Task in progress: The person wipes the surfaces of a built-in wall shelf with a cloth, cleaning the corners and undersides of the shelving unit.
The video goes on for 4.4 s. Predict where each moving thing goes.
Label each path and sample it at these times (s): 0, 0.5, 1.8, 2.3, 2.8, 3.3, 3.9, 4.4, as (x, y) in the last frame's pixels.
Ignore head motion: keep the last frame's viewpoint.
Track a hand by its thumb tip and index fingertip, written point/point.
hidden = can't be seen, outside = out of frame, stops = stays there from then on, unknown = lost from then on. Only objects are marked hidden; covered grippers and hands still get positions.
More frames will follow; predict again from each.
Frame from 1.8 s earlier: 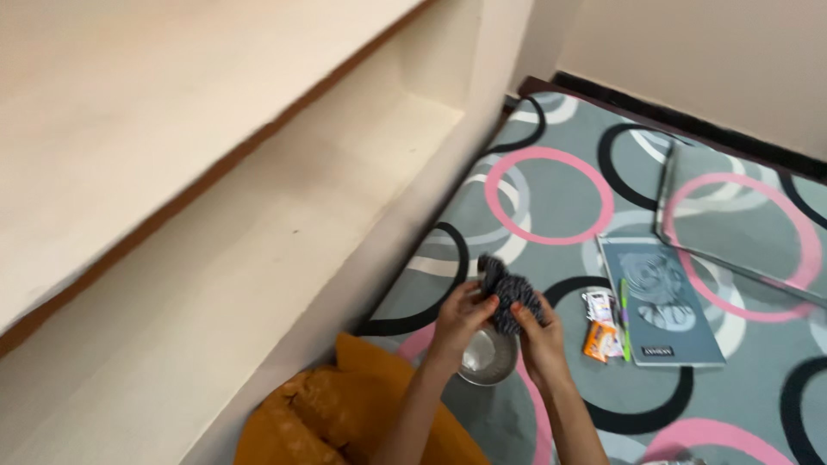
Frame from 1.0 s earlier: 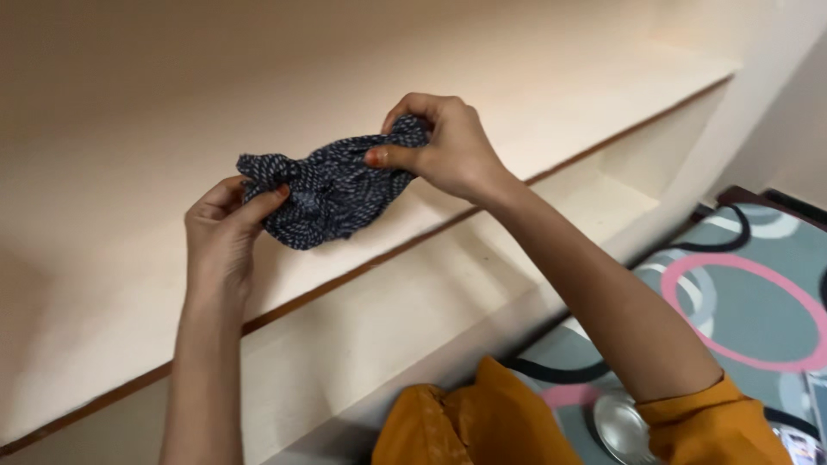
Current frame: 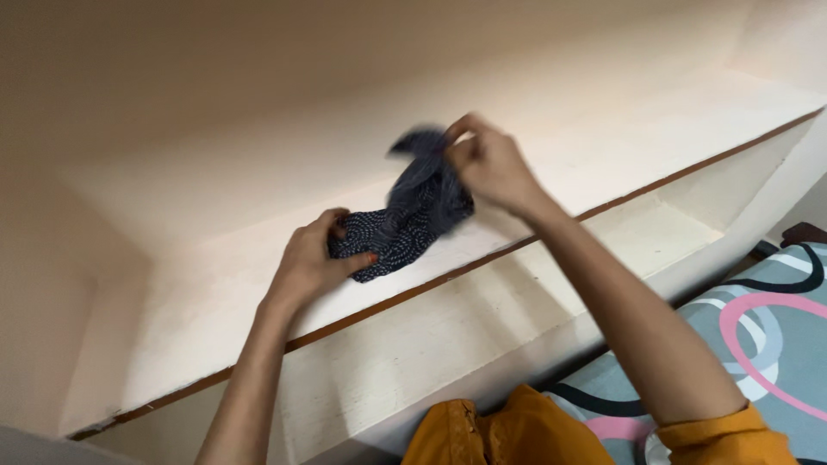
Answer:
dark blue patterned cloth: (408, 213) (439, 178) (426, 189) (385, 253) (365, 237) (368, 190) (376, 220) (387, 238)
left hand: (375, 263)/(346, 218) (422, 246)/(396, 210) (390, 221)/(389, 189) (326, 149)/(329, 135) (322, 128)/(336, 129) (249, 110)/(255, 99) (293, 196)/(300, 164) (293, 208)/(277, 182)
right hand: (463, 157)/(454, 148) (498, 78)/(491, 78) (489, 115)/(493, 107) (469, 238)/(439, 229) (413, 203)/(404, 173) (433, 121)/(434, 120) (462, 188)/(459, 185) (392, 184)/(419, 207)

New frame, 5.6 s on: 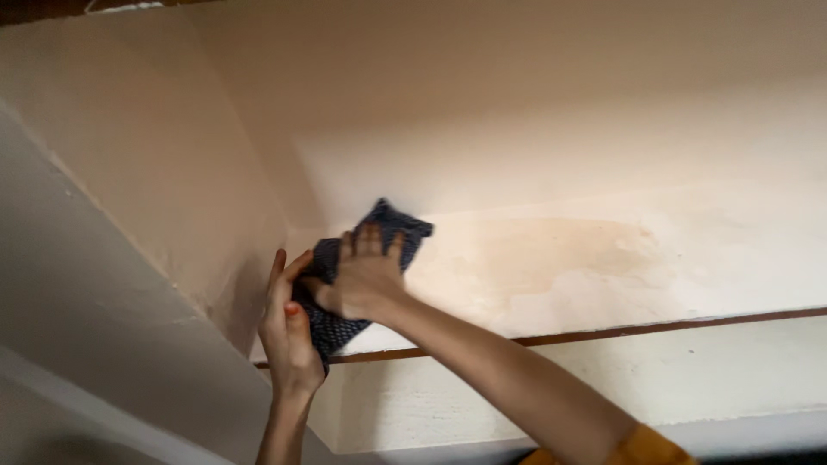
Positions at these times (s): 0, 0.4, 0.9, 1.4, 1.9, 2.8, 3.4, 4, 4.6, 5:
dark blue patterned cloth: (362, 274) (316, 307) (323, 308) (325, 320) (345, 303) (723, 230) (352, 276) (331, 281) (323, 295) (371, 323)
left hand: (292, 302)/(307, 258) (260, 307)/(293, 264) (267, 344)/(296, 294) (279, 369)/(291, 293) (314, 311)/(307, 283) (343, 292)/(344, 288) (322, 345)/(319, 272) (298, 343)/(301, 281) (285, 352)/(285, 279) (322, 306)/(313, 289)
right hand: (309, 282)/(352, 232) (293, 298)/(291, 295) (293, 301)/(296, 248) (288, 305)/(289, 261) (324, 287)/(317, 249) (683, 211)/(766, 193) (324, 286)/(342, 240) (309, 267)/(341, 246) (296, 350)/(289, 276) (349, 374)/(348, 295)

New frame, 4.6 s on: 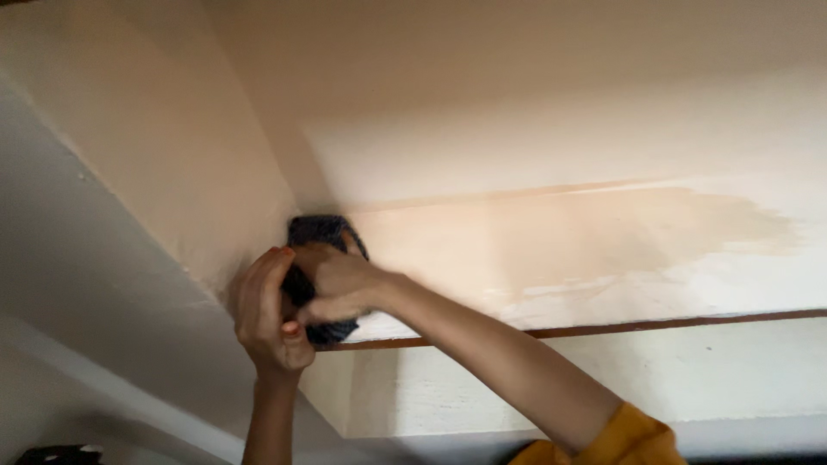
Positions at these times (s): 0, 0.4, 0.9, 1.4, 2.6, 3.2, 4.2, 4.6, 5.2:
dark blue patterned cloth: (323, 274) (369, 299) (538, 263) (378, 296) (516, 252) (520, 244) (527, 244) (531, 245) (546, 246)
left hand: (285, 321)/(285, 255) (321, 281)/(313, 265) (339, 276)/(340, 276) (337, 279)/(334, 280) (337, 273)/(334, 281) (339, 281)/(342, 277) (331, 287)/(334, 278) stops
right hand: (297, 324)/(291, 255) (346, 346)/(347, 273) (527, 286)/(534, 238) (374, 320)/(386, 271) (602, 189)/(609, 167) (531, 239)/(515, 217) (537, 255)/(507, 224) (527, 274)/(513, 223) (546, 314)/(493, 308)

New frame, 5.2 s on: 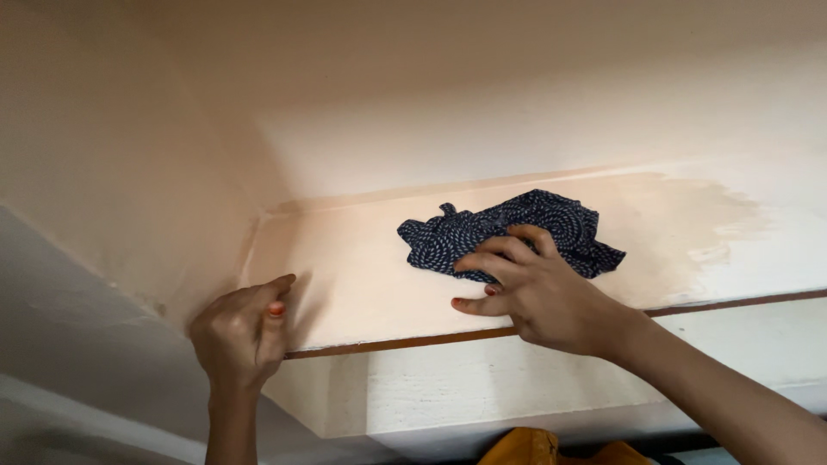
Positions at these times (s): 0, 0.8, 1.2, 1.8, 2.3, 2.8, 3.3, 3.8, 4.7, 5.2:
dark blue patterned cloth: (510, 236) (503, 234) (503, 234) (499, 259) (504, 260) (504, 261) (506, 259) (378, 242) (381, 243) (623, 204)
left hand: (278, 291)/(287, 280) (277, 289)/(283, 280) (274, 290)/(282, 281) (275, 292)/(285, 282) (276, 293)/(285, 282) (272, 293)/(283, 284) (274, 292)/(287, 280) (265, 331)/(252, 259) (276, 320)/(268, 267) (284, 283)/(276, 279)
right hand: (510, 308)/(456, 304) (496, 307)/(457, 300) (510, 278)/(487, 284) (498, 250)/(488, 225) (524, 241)/(500, 223) (528, 239)/(507, 220) (477, 283)/(451, 248) (332, 254)/(337, 222) (341, 267)/(323, 245) (581, 200)/(563, 185)

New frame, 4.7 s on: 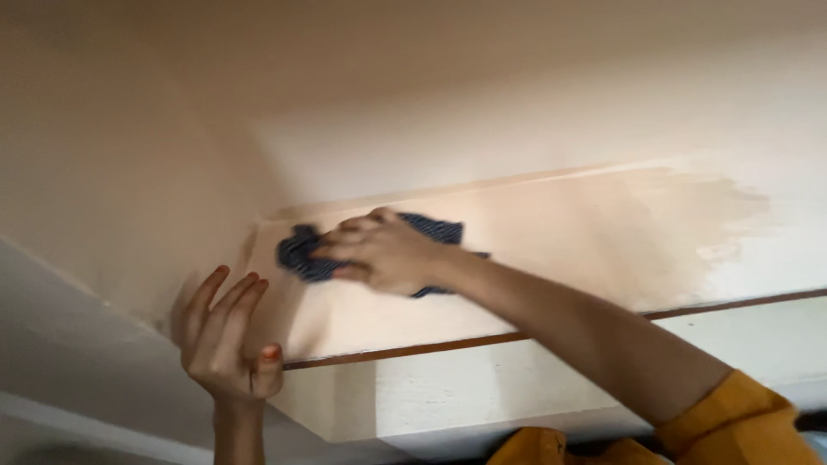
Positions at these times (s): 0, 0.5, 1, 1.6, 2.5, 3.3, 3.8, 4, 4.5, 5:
dark blue patterned cloth: (375, 252) (619, 208) (754, 223) (609, 242) (780, 256) (624, 314) (608, 279) (615, 287) (633, 300) outside
left hand: (265, 339)/(257, 282) (274, 297)/(266, 292) (266, 284)/(266, 290) (588, 260)/(580, 233) (579, 245)/(574, 238) (564, 255)/(548, 204) (507, 274)/(498, 223) unknown
right hand: (333, 279)/(314, 256) (577, 204)/(559, 189) (676, 211)/(694, 187) (565, 261)/(556, 243) (766, 240)/(757, 224) (563, 317)/(556, 296) (542, 299)/(535, 283) (548, 311)/(544, 294) (584, 310)/(583, 289) outside

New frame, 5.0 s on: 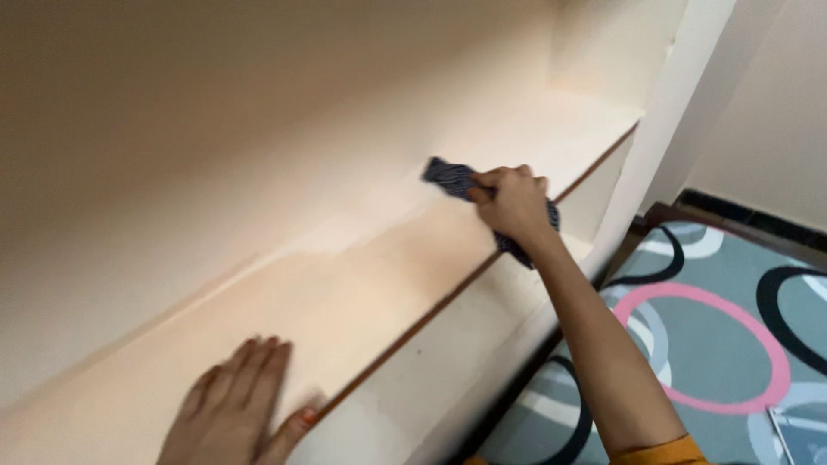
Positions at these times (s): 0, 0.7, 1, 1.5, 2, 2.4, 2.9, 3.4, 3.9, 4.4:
dark blue patterned cloth: (494, 204) (256, 315) (289, 269) (451, 169) (561, 138) (555, 132) (427, 189) (491, 155) (569, 118) (574, 117)
left hand: (311, 397)/(282, 329) (376, 395)/(352, 365) (378, 383)/(355, 349) (411, 176)/(399, 176) (487, 170)/(465, 166) (482, 139)/(466, 131) (479, 95)/(460, 127) (495, 110)/(470, 142) (494, 148)/(468, 173) (504, 161)/(475, 164)
right hand: (471, 195)/(471, 182) (237, 363)/(200, 354) (287, 279)/(265, 268) (449, 161)/(435, 155) (545, 133)/(545, 125) (533, 132)/(538, 124) (393, 236)/(379, 233) (473, 162)/(462, 154) (553, 112)/(552, 103) (527, 106)/(534, 98)

